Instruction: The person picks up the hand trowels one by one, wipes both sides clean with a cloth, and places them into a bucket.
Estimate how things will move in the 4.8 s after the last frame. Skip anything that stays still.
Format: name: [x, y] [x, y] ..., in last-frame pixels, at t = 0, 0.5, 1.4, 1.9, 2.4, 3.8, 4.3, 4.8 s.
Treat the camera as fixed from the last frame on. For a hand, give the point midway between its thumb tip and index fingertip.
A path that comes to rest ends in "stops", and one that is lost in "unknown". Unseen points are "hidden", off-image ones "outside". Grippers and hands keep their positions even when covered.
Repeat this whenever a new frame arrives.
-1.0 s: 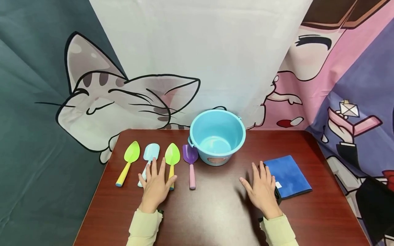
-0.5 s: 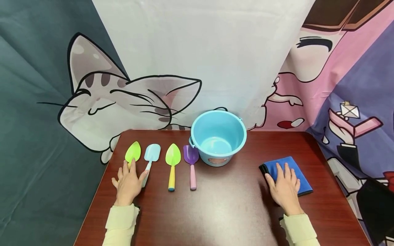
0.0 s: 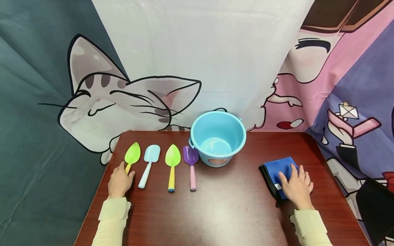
green trowel with yellow handle: [129, 164] [129, 164] [130, 165] [129, 166] [135, 165] [176, 177] [192, 183] [204, 187]
blue cloth with black trim: [283, 180] [283, 179] [284, 180] [284, 177] [283, 173] [262, 177] [249, 180] [238, 179]
left hand: [125, 168] [125, 173] [125, 175] [125, 176] [129, 177] [167, 187] [182, 193] [194, 197]
right hand: [288, 169] [295, 173] [301, 177] [302, 174] [298, 170] [274, 176] [259, 178] [245, 180]

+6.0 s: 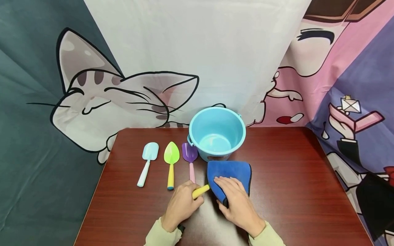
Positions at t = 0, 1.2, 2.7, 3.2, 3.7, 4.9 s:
green trowel with yellow handle: [209, 187] [199, 183] [205, 186] stops
blue cloth with black trim: [229, 180] [242, 174] [229, 180] [235, 176] [249, 174] [249, 175]
left hand: [199, 195] [190, 192] [196, 193] [192, 194] [188, 194] [194, 196]
right hand: [215, 192] [251, 179] [223, 194] [240, 185] [256, 181] [256, 183]

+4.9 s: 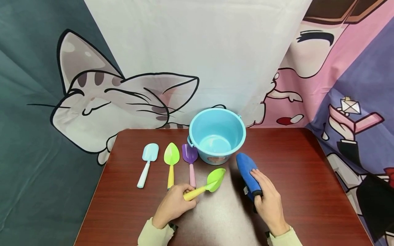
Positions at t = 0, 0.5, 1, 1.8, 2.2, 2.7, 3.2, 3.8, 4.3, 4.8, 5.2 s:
green trowel with yellow handle: [205, 188] [205, 187] [207, 187] [208, 189] [207, 189] [206, 187] [208, 186] [208, 188] [205, 188] [198, 186] [182, 178]
blue cloth with black trim: [249, 176] [240, 177] [225, 180] [227, 181] [234, 178] [237, 177] [226, 182] [226, 185] [232, 180] [245, 179] [256, 182]
left hand: [194, 198] [193, 197] [197, 196] [198, 199] [197, 198] [195, 196] [198, 196] [198, 196] [197, 197] [188, 195] [171, 186]
right hand: [257, 184] [248, 185] [232, 190] [222, 192] [236, 185] [243, 182] [229, 191] [223, 198] [231, 190] [250, 183] [260, 181]

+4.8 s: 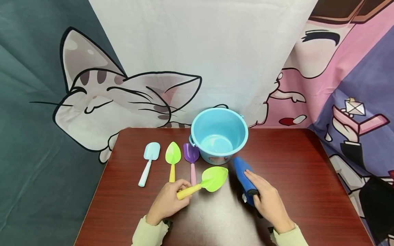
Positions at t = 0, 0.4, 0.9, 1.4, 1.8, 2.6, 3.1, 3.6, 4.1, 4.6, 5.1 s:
green trowel with yellow handle: [201, 186] [184, 179] [180, 152] [194, 139] [203, 140] [204, 143] [227, 144] stops
blue cloth with black trim: [247, 180] [258, 182] [263, 182] stops
left hand: [190, 195] [172, 185] [168, 158] [185, 142] [196, 141] [204, 138] [205, 135] [180, 137] [147, 155] [142, 169] [144, 172]
right hand: [252, 184] [262, 181] [268, 180] stops

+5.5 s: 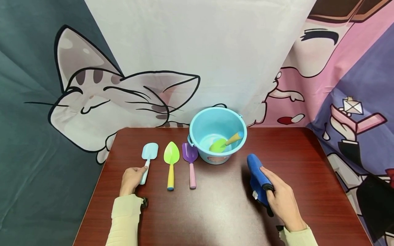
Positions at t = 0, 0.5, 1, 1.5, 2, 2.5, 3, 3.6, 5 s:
light blue trowel: [148, 162] [146, 162] [148, 162] [164, 170] [188, 181] [206, 187] stops
blue cloth with black trim: [260, 180] [260, 181] [259, 181] [255, 182] [243, 186] [228, 185] [226, 188] [230, 184] [225, 185]
left hand: [143, 170] [141, 170] [143, 170] [157, 179] [178, 191] [195, 197] stops
right hand: [265, 178] [266, 178] [265, 178] [262, 181] [249, 187] [235, 190] [220, 199] [226, 194] [222, 193]

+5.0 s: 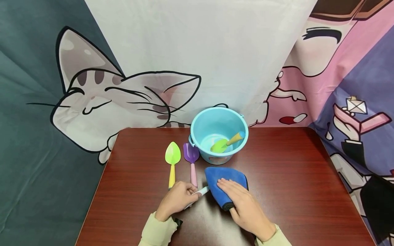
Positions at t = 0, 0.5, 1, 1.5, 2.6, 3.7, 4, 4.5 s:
light blue trowel: [207, 189] [207, 191] [209, 190] [208, 188] [203, 179] [206, 182] stops
blue cloth with black trim: [227, 186] [229, 189] [233, 183] [243, 181] [251, 182] [245, 180] [240, 180] [230, 180]
left hand: [199, 196] [201, 198] [199, 200] [198, 198] [196, 187] [196, 187] [197, 188] [199, 187]
right hand: [223, 194] [222, 199] [228, 193] [248, 180] [257, 180] [252, 180] [246, 181] [234, 188]

